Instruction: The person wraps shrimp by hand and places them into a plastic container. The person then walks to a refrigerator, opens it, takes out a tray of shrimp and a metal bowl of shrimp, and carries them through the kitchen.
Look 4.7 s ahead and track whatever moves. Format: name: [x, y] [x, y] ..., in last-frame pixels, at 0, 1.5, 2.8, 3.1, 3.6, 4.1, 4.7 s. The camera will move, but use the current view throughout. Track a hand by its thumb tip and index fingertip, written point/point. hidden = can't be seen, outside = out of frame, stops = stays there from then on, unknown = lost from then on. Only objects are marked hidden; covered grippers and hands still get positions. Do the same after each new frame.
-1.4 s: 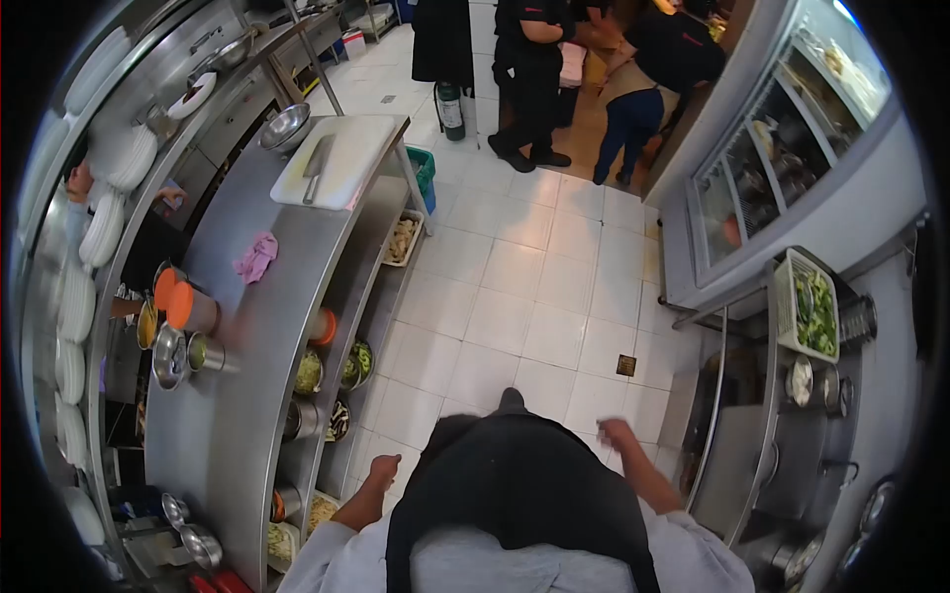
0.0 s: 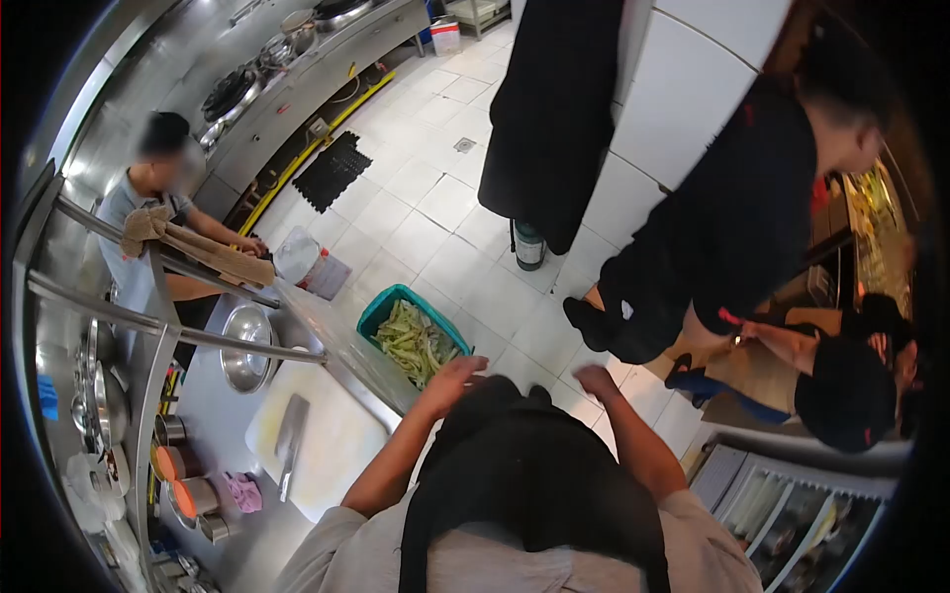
left hand: [474, 360]/[485, 361] [362, 174]/[356, 179] [412, 30]/[411, 35] [411, 33]/[409, 35] outside outside/[453, 2] outside
right hand: [571, 378]/[578, 381] [461, 101]/[465, 108] [492, 38]/[493, 42] [494, 14]/[496, 17] [503, 6]/[504, 9] [525, 5]/[525, 9] outside

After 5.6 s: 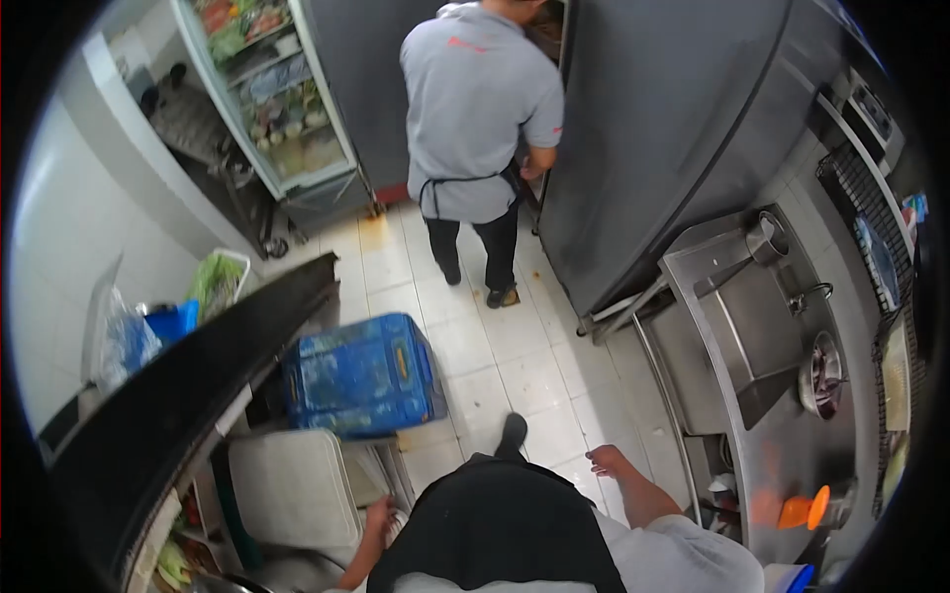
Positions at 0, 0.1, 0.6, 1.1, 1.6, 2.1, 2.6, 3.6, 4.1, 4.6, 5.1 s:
left hand: [388, 494]/[393, 502] [386, 495]/[392, 500] [403, 467]/[404, 472] [412, 429]/[416, 433] [406, 432]/[411, 438] [399, 437]/[403, 442] [419, 442]/[422, 447] [404, 406]/[405, 412] [407, 349]/[405, 356] [403, 375]/[400, 381] [398, 382]/[396, 385]
right hand: [582, 456]/[586, 459] [580, 434]/[584, 436] [554, 395]/[556, 397] [605, 412]/[607, 415] [590, 387]/[592, 391] [580, 397]/[581, 401] [590, 396]/[592, 399] [593, 409]/[596, 413] [582, 445]/[581, 450] [572, 474]/[570, 476] [533, 503]/[533, 507]

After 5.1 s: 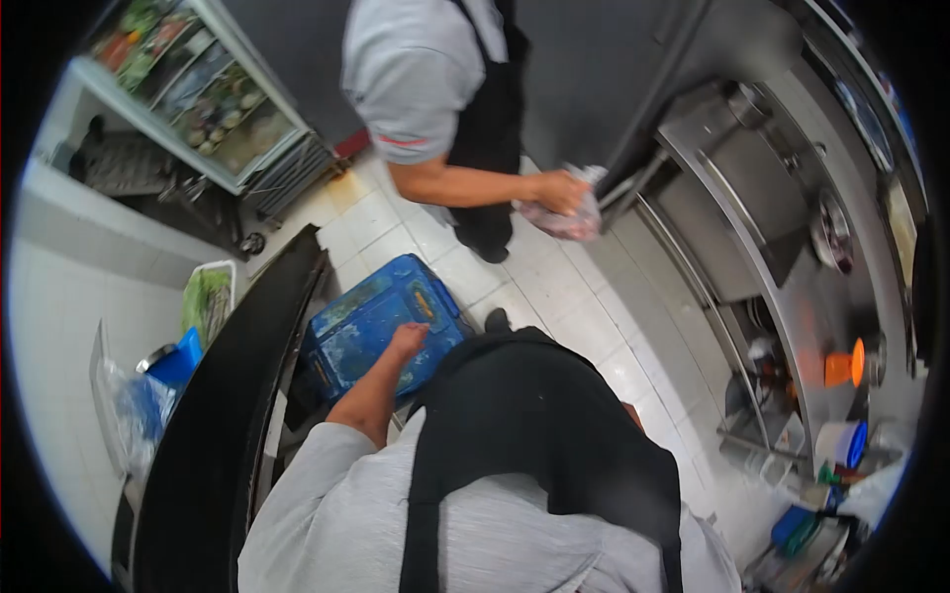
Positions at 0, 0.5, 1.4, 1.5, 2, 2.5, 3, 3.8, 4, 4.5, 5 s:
gray refrigerator door: [304, 67] [304, 67] [304, 67] [304, 67] [304, 67] outside outside [196, 12] [191, 17] [206, 11] [206, 11]
left hand: [429, 325]/[427, 329] [426, 343]/[423, 353] [408, 177]/[411, 186] [393, 170]/[397, 177] [378, 248]/[383, 255] [371, 174]/[378, 180] [359, 164]/[360, 172] [371, 161]/[371, 166] [376, 157]/[376, 163] [375, 112]/[374, 117] [355, 50]/[360, 58]
right hand: [605, 405]/[605, 410] [605, 381]/[605, 390] [574, 203]/[577, 209] [557, 164]/[561, 170] [418, 40]/[420, 44] outside outside [301, 29]/[294, 10] [304, 28]/[287, 21] [356, 48]/[349, 54] [353, 46]/[349, 51]

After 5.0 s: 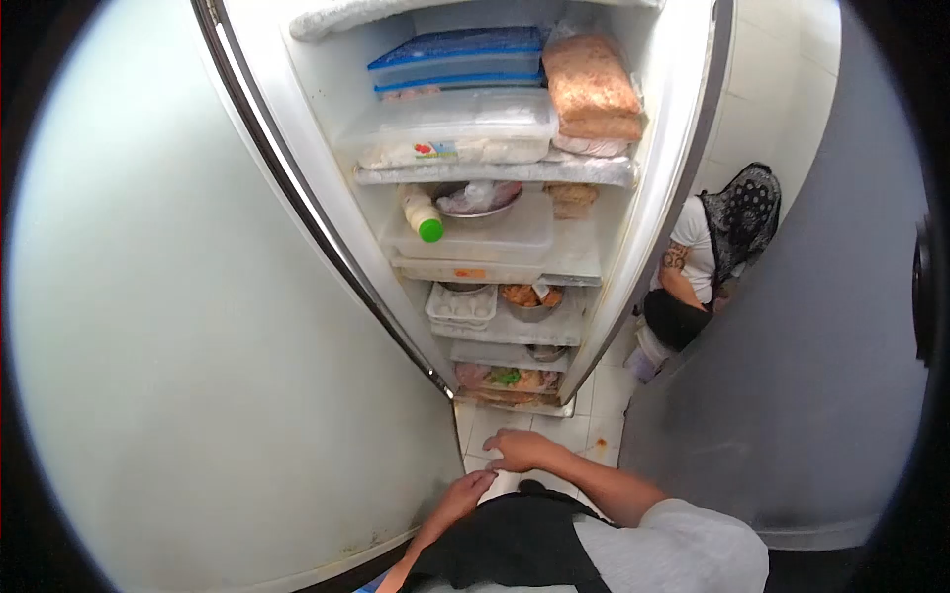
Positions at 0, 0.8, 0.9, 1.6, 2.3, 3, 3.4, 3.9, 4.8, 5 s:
white plastic tray of shrimp: [487, 353] [487, 353] [487, 353] [487, 353] [487, 353] [487, 353] [487, 353] [487, 353] [481, 350] [478, 375]
left hand: [488, 477]/[490, 477] [457, 479]/[460, 483] [455, 481]/[459, 482] [445, 484]/[452, 481] [438, 478]/[443, 477] [437, 477]/[442, 473] [443, 488]/[447, 477] [447, 481]/[449, 477] stops
right hand: [490, 469]/[488, 449] [498, 476]/[504, 456] [500, 483]/[507, 462] [511, 509]/[518, 494] [486, 424]/[491, 411] [503, 433]/[508, 417] [519, 363]/[532, 340] [513, 374]/[523, 355] [504, 358]/[509, 351] [509, 393]/[510, 388]

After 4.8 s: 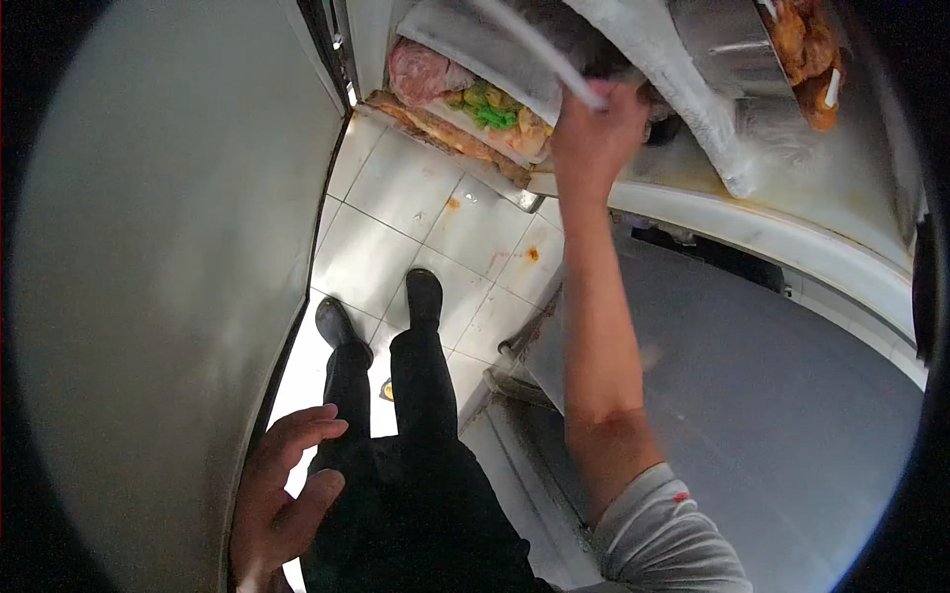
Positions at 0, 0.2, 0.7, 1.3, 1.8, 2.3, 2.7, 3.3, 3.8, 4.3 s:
white plastic tray of shrimp: [534, 37] [507, 100] [455, 293] [474, 348] [448, 332] [439, 325] [417, 312] [412, 317] [407, 317] [405, 324]
left hand: [345, 476]/[333, 425] [346, 467]/[343, 419] [372, 344]/[360, 292] [395, 380]/[383, 324] [388, 340]/[379, 303] [383, 343]/[377, 310] [352, 336]/[355, 309] [357, 345]/[348, 315] [352, 344]/[346, 312] [344, 340]/[345, 312]
right hand: [568, 90]/[589, 85] [547, 186]/[567, 181] [535, 353]/[549, 351] [554, 396]/[568, 392] [461, 390]/[470, 328] [439, 372]/[437, 318] [571, 308]/[605, 261] [528, 320]/[568, 265] [528, 327]/[566, 273] [514, 334]/[552, 285]

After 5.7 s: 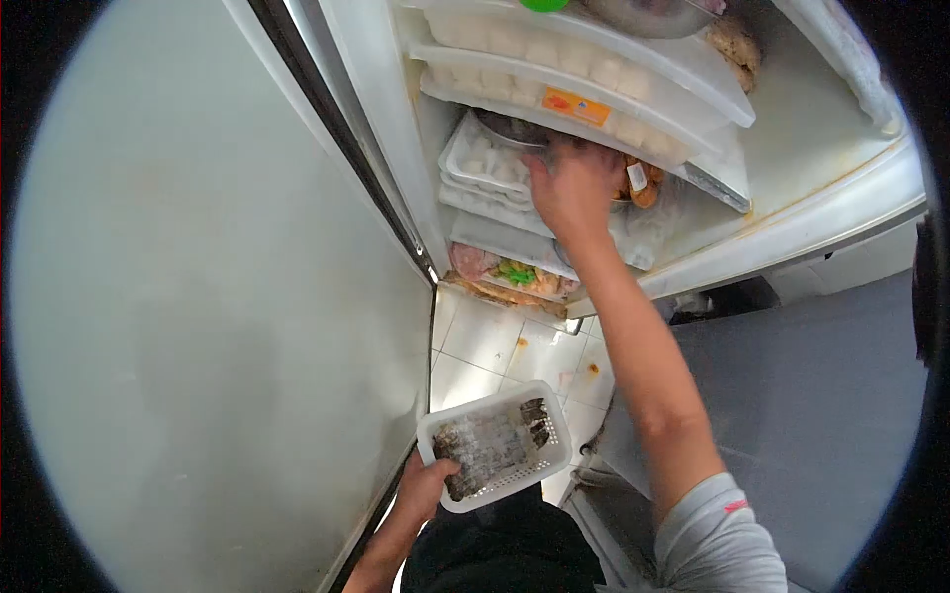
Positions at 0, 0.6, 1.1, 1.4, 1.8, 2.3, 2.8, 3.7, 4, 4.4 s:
gray refrigerator door: [208, 296] [208, 296] [208, 296] [208, 296] [293, 55] outside hidden hidden hidden hidden
white plastic tray of shrimp: [494, 445] [494, 443] [484, 428] [476, 404] [433, 267] [485, 144] [259, 544] hidden hidden hidden
metal bowl of shrimp: [515, 127] [565, 211] [590, 237] [602, 228] [576, 159] [428, 49] hidden hidden hidden hidden
left hand: [454, 468]/[450, 444] [456, 460]/[457, 442] [444, 435]/[452, 417] [431, 397]/[444, 397] [408, 261]/[417, 276] [473, 115]/[480, 130] [209, 454]/[283, 503] unknown
right hand: [534, 151]/[553, 125] [587, 274]/[598, 260] [598, 312]/[616, 297] [597, 309]/[621, 287] [545, 215]/[588, 165] [323, 70]/[336, 46] unknown

